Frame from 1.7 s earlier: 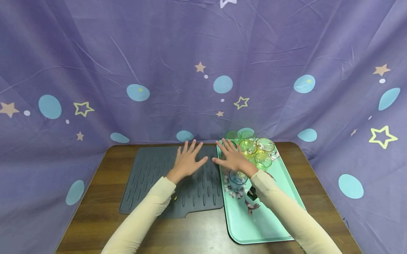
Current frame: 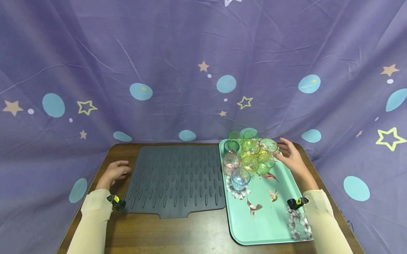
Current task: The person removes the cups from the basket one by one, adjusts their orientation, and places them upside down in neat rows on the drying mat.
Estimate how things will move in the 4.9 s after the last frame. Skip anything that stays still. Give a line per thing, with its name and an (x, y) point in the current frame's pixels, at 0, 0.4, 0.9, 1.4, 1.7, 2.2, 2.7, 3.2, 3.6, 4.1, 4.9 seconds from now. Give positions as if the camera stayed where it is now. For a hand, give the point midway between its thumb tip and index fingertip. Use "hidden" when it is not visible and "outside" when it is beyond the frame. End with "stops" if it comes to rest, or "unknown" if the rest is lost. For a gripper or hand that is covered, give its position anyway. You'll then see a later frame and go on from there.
light green glass cup: (265, 163) (265, 163) (265, 163) (265, 163) (266, 162) (266, 163) (267, 162) (272, 162) (276, 153) (264, 137) (219, 133)
right hand: (273, 145) (271, 156) (266, 162) (264, 164) (262, 163) (261, 163) (262, 163) (268, 162) (270, 154) (256, 137) (213, 134)

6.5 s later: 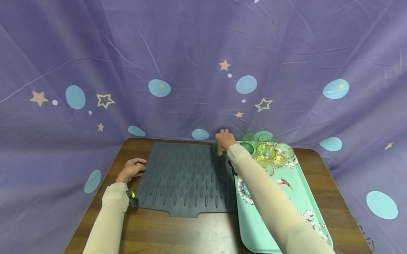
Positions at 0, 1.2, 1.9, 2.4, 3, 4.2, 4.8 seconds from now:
right hand: (214, 146) (212, 147) (222, 135) (239, 138) (256, 158) (257, 186) (248, 184)

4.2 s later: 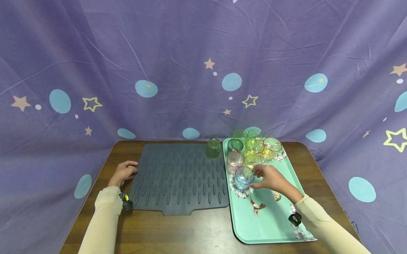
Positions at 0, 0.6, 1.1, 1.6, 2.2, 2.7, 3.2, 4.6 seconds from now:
blue glass cup: (244, 178) (242, 179) (242, 179) (242, 180) (242, 180) (242, 174) (241, 158) (205, 133)
right hand: (247, 180) (238, 179) (236, 179) (236, 180) (236, 179) (238, 169) (239, 153) (197, 131)

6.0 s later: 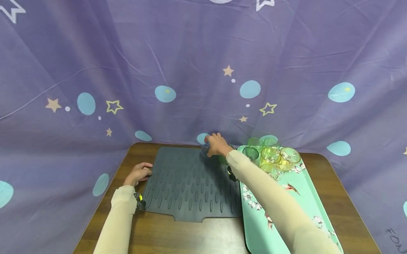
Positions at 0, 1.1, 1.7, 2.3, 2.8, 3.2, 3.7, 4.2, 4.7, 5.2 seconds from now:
right hand: (202, 149) (202, 154) (201, 151) (216, 144) (247, 145) (262, 152) (269, 165) (268, 171) (265, 173) (265, 174)

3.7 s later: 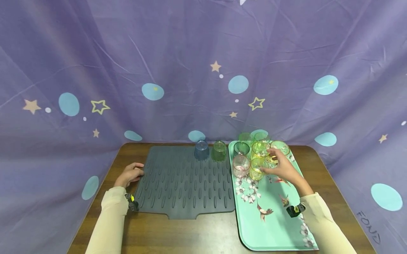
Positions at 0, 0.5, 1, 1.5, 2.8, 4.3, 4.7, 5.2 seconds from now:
yellow glass cup: (258, 169) (258, 169) (259, 168) (260, 169) (270, 160) (219, 135) (192, 133) (181, 142)
right hand: (260, 159) (259, 166) (256, 168) (257, 168) (263, 160) (210, 134) (184, 136) (174, 145)

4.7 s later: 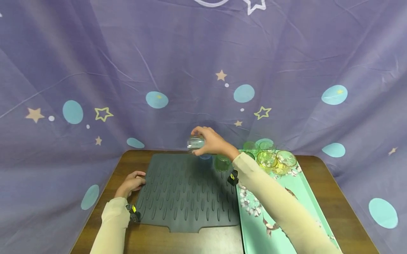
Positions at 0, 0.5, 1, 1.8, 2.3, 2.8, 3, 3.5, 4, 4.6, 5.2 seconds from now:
yellow glass cup: (196, 143) (185, 151) (184, 157) (187, 162) stops
right hand: (187, 144) (177, 153) (177, 159) (180, 162) (178, 166) (176, 163) (175, 162) (185, 154) (226, 145) (251, 162) (247, 173)

